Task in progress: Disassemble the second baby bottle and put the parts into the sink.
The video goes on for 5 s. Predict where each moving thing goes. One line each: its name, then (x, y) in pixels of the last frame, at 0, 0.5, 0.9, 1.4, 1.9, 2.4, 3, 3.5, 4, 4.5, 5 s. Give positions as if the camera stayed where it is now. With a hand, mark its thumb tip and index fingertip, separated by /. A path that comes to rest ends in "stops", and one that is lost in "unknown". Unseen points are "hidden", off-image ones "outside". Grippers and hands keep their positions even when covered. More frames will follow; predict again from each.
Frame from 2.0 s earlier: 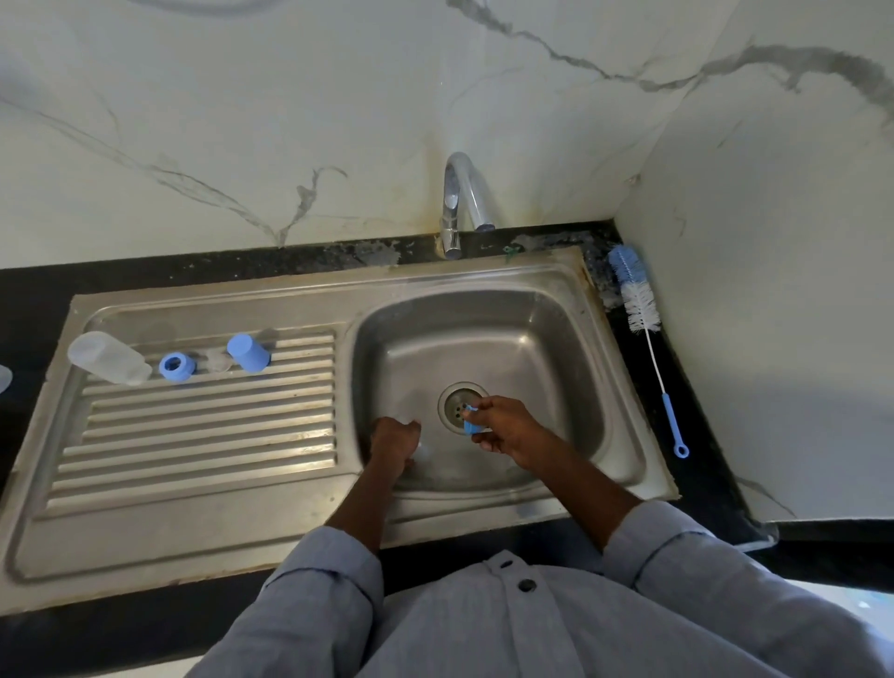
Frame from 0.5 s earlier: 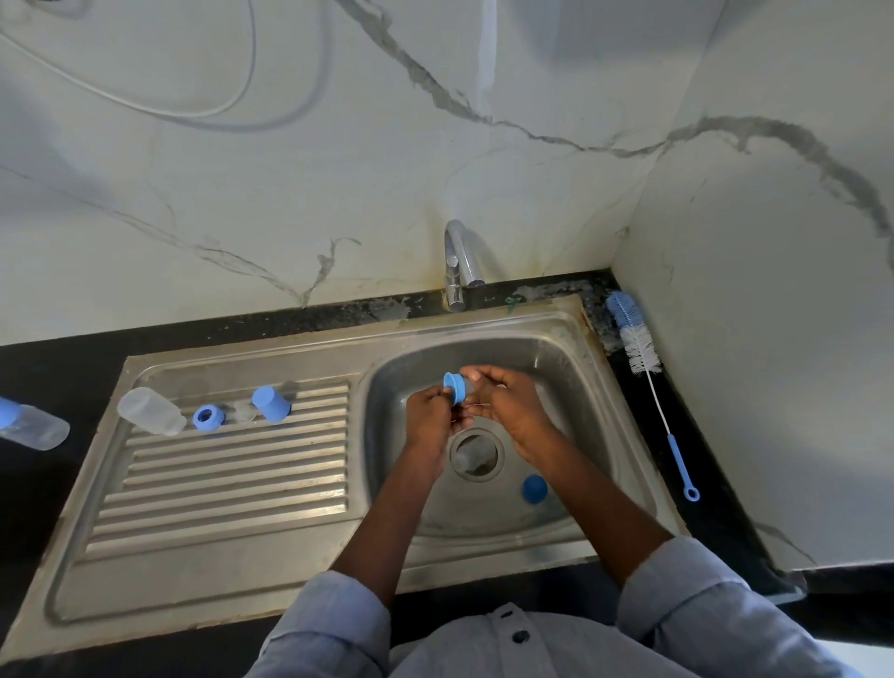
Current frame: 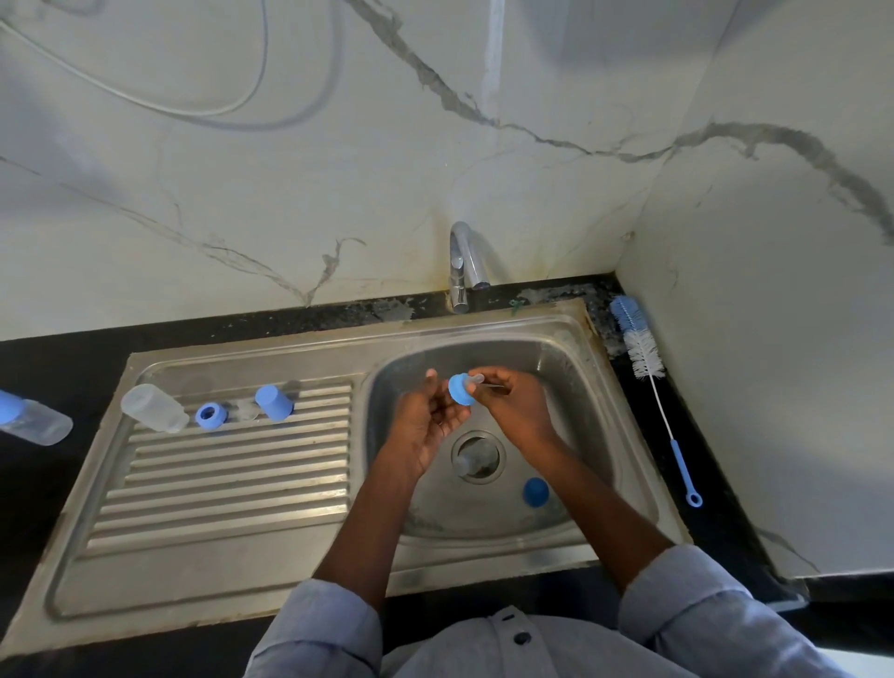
blue bottle screw ring: (461, 389) (467, 391) (470, 390) (455, 387) (468, 385) (462, 388) (433, 389) (404, 397) (418, 398) (445, 385) (435, 383)
clear silicone nipple: (475, 382) (466, 390) (468, 390) (456, 387) (467, 385) (459, 386) (425, 387) (430, 392) (435, 396) (452, 385) (441, 384)
left hand: (446, 379)/(461, 387) (465, 392)/(468, 391) (468, 388)/(475, 386) (456, 384)/(461, 385) (456, 372)/(470, 380) (450, 379)/(460, 377) (427, 384)/(435, 384) (411, 390)/(415, 388) (419, 381)/(435, 393) (436, 379)/(451, 383) (426, 380)/(438, 382)
right hand: (468, 386)/(470, 375) (469, 388)/(467, 373) (470, 389)/(474, 375) (464, 392)/(459, 370) (469, 386)/(471, 371) (475, 384)/(464, 371) (452, 393)/(445, 374) (427, 400)/(423, 375) (441, 386)/(444, 382) (461, 377)/(459, 370) (450, 378)/(448, 365)

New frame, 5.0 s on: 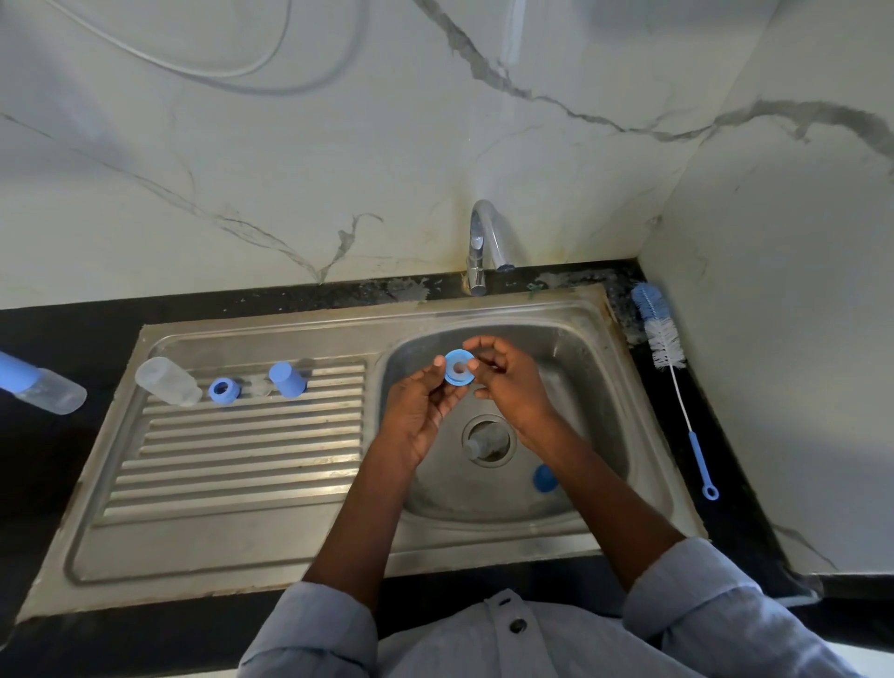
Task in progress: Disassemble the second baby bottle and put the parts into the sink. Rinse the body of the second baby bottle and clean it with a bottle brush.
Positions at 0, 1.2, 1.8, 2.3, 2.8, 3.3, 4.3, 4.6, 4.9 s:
small clear baby bottle body: (485, 443) (485, 443) (479, 440) (490, 398) (505, 334) (489, 325) (496, 312) (482, 295) (498, 303)
blue bottle screw ring: (460, 368) (446, 439) (439, 473) stops
clear silicone nipple: (460, 368) (488, 440) hidden hidden hidden hidden hidden hidden hidden
left hand: (444, 363)/(456, 365) (434, 429)/(436, 436) (430, 454)/(433, 451) (444, 374)/(453, 372) (493, 280)/(473, 282) (456, 281)/(464, 304) (448, 282)/(460, 292) (445, 275)/(459, 288) (446, 270)/(460, 286)
right hand: (469, 362)/(467, 348) (484, 433)/(485, 440) (485, 449)/(483, 428) (484, 401)/(497, 387) (495, 337)/(509, 317) (486, 327)/(498, 307) (484, 322)/(504, 294) (465, 300)/(492, 279) (516, 285)/(498, 298)

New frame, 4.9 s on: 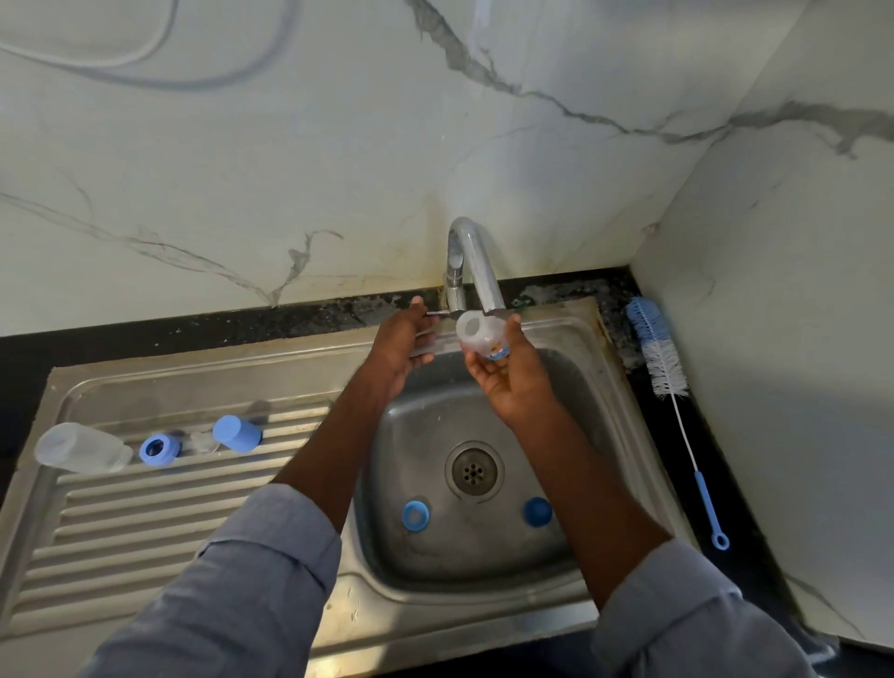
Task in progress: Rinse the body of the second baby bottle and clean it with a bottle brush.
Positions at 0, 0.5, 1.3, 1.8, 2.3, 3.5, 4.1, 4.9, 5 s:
small clear baby bottle body: (483, 334) (483, 330) (513, 390) (546, 398) (571, 396) (466, 410) (449, 404) (448, 416) (445, 404)
blue and white bottle brush: (675, 405) (675, 405) (675, 405) (675, 405) (679, 407) (521, 424) (493, 437) (494, 413) (488, 418)
left hand: (421, 297)/(438, 314) (422, 299)/(440, 315) (435, 340)/(444, 341) (538, 371)/(532, 380) (569, 397)/(549, 386) (460, 400)/(465, 396) (431, 413)/(450, 408) (436, 400)/(462, 399) (431, 397)/(456, 395)
right hand: (504, 319)/(484, 329) (498, 314)/(469, 332) (491, 403)/(530, 348) (533, 426)/(580, 339) (666, 435)/(674, 387) (579, 486)/(561, 449) (553, 495)/(531, 455) (544, 478)/(520, 442) (548, 478)/(525, 442)

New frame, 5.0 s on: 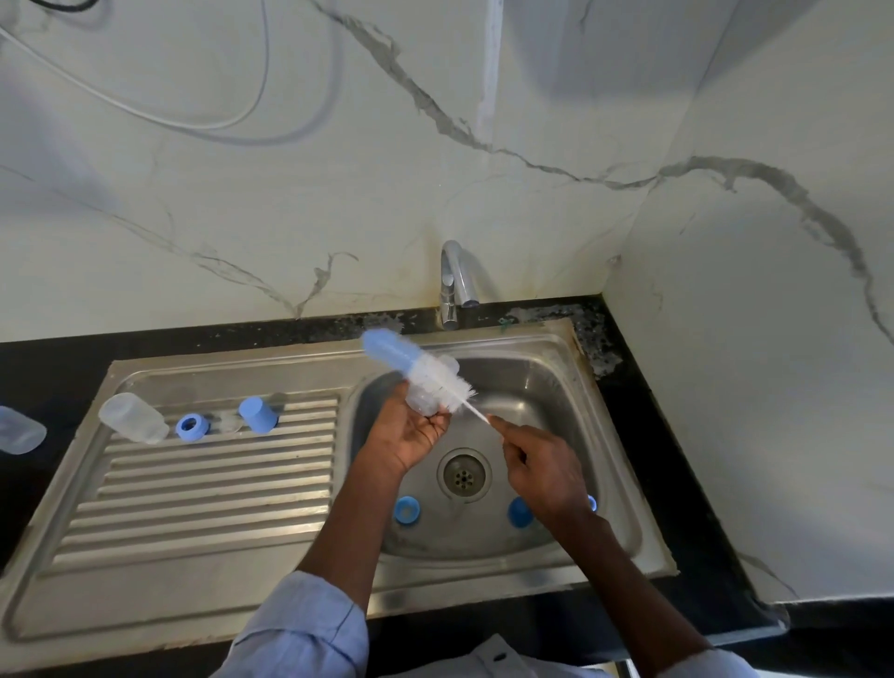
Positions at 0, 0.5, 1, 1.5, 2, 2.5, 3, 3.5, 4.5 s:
small clear baby bottle body: (432, 386) (416, 386) (374, 390) (371, 389) (407, 394) (407, 392) (410, 386) (407, 395) (407, 396)
blue and white bottle brush: (471, 408) (512, 396) (519, 420) (521, 424) (515, 429) (496, 427) (501, 425) (495, 436) (497, 435)
left hand: (419, 377)/(441, 381) (401, 378)/(414, 383) (349, 373)/(364, 384) (347, 373)/(361, 387) (395, 372)/(395, 380) (391, 375)/(405, 384) (388, 375)/(401, 382) (395, 364)/(403, 379) (388, 383)/(401, 390)
right hand: (513, 444)/(494, 412) (545, 427)/(531, 402) (566, 447)/(542, 427) (569, 446)/(545, 431) (562, 448)/(537, 434) (549, 453)/(520, 430) (555, 454)/(523, 433) (539, 456)/(516, 442) (531, 455)/(515, 439)

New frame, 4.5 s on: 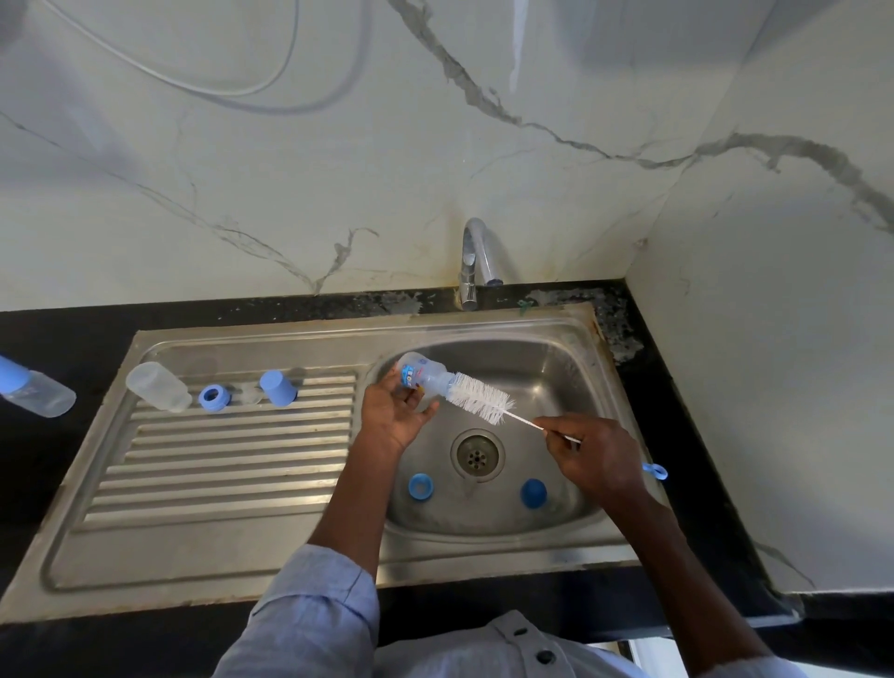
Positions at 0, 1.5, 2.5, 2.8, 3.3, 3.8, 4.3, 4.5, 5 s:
small clear baby bottle body: (426, 375) (422, 380) (435, 372) (433, 368) (437, 368) (431, 364) (434, 366) (443, 371) (436, 356)
blue and white bottle brush: (514, 417) (476, 401) (484, 377) (483, 380) (482, 378) (479, 379) (477, 377) (484, 371) (484, 371)
left hand: (407, 360)/(419, 368) (406, 357)/(432, 353) (438, 348)/(449, 346) (431, 347)/(456, 353) (442, 347)/(468, 358) (437, 339)/(459, 345) (431, 335)/(461, 341) (442, 341)/(462, 343) (431, 333)/(449, 335)
right hand: (549, 437)/(534, 421) (520, 422)/(502, 400) (518, 412)/(500, 383) (515, 413)/(497, 385) (518, 413)/(502, 384) (516, 414)/(501, 383) (512, 412)/(497, 380) (511, 409)/(498, 378) (516, 406)/(503, 375)

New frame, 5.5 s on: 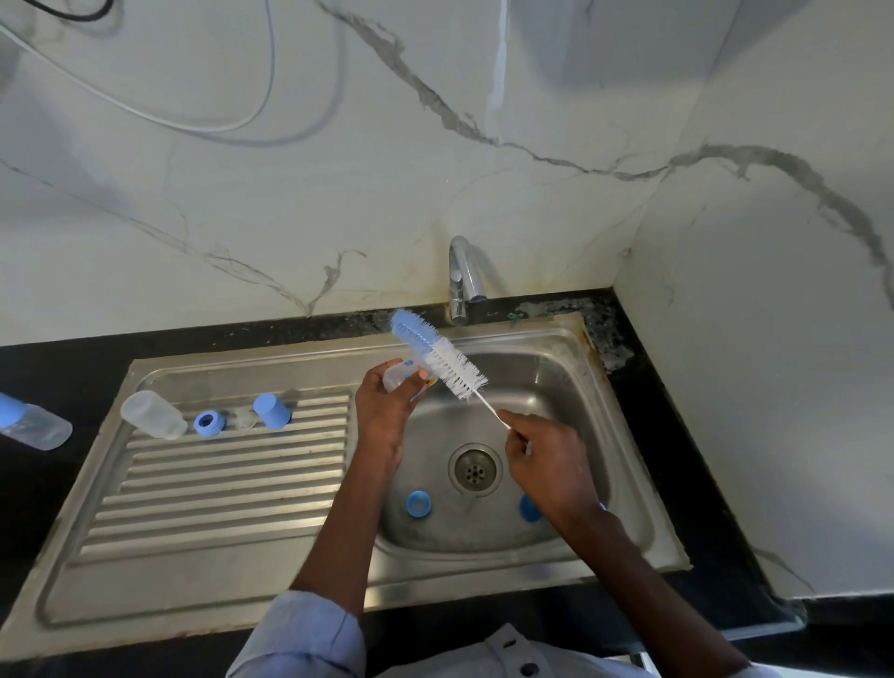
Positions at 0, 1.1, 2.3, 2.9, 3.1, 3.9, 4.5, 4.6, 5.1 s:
small clear baby bottle body: (405, 375) (439, 381) (453, 402) (441, 400) (441, 393) (445, 388) (482, 385) (502, 398) (542, 409)
blue and white bottle brush: (482, 398) (484, 396) (509, 402) (523, 406) (487, 407) (495, 406) (593, 424) (639, 421) (661, 416)
left hand: (430, 375)/(406, 368) (438, 369)/(440, 361) (459, 415)/(449, 386) (434, 389)/(441, 392) (438, 380)/(450, 383) (444, 374)/(452, 375) (484, 386)/(480, 386) (502, 392)/(500, 397) (541, 399)/(539, 407)
right hand: (516, 437)/(492, 409) (513, 435)/(496, 415) (542, 427)/(522, 413) (544, 448)/(528, 418) (526, 447)/(505, 409) (530, 452)/(509, 407) (616, 459)/(599, 443) (656, 461)/(641, 447) (670, 460)/(679, 437)

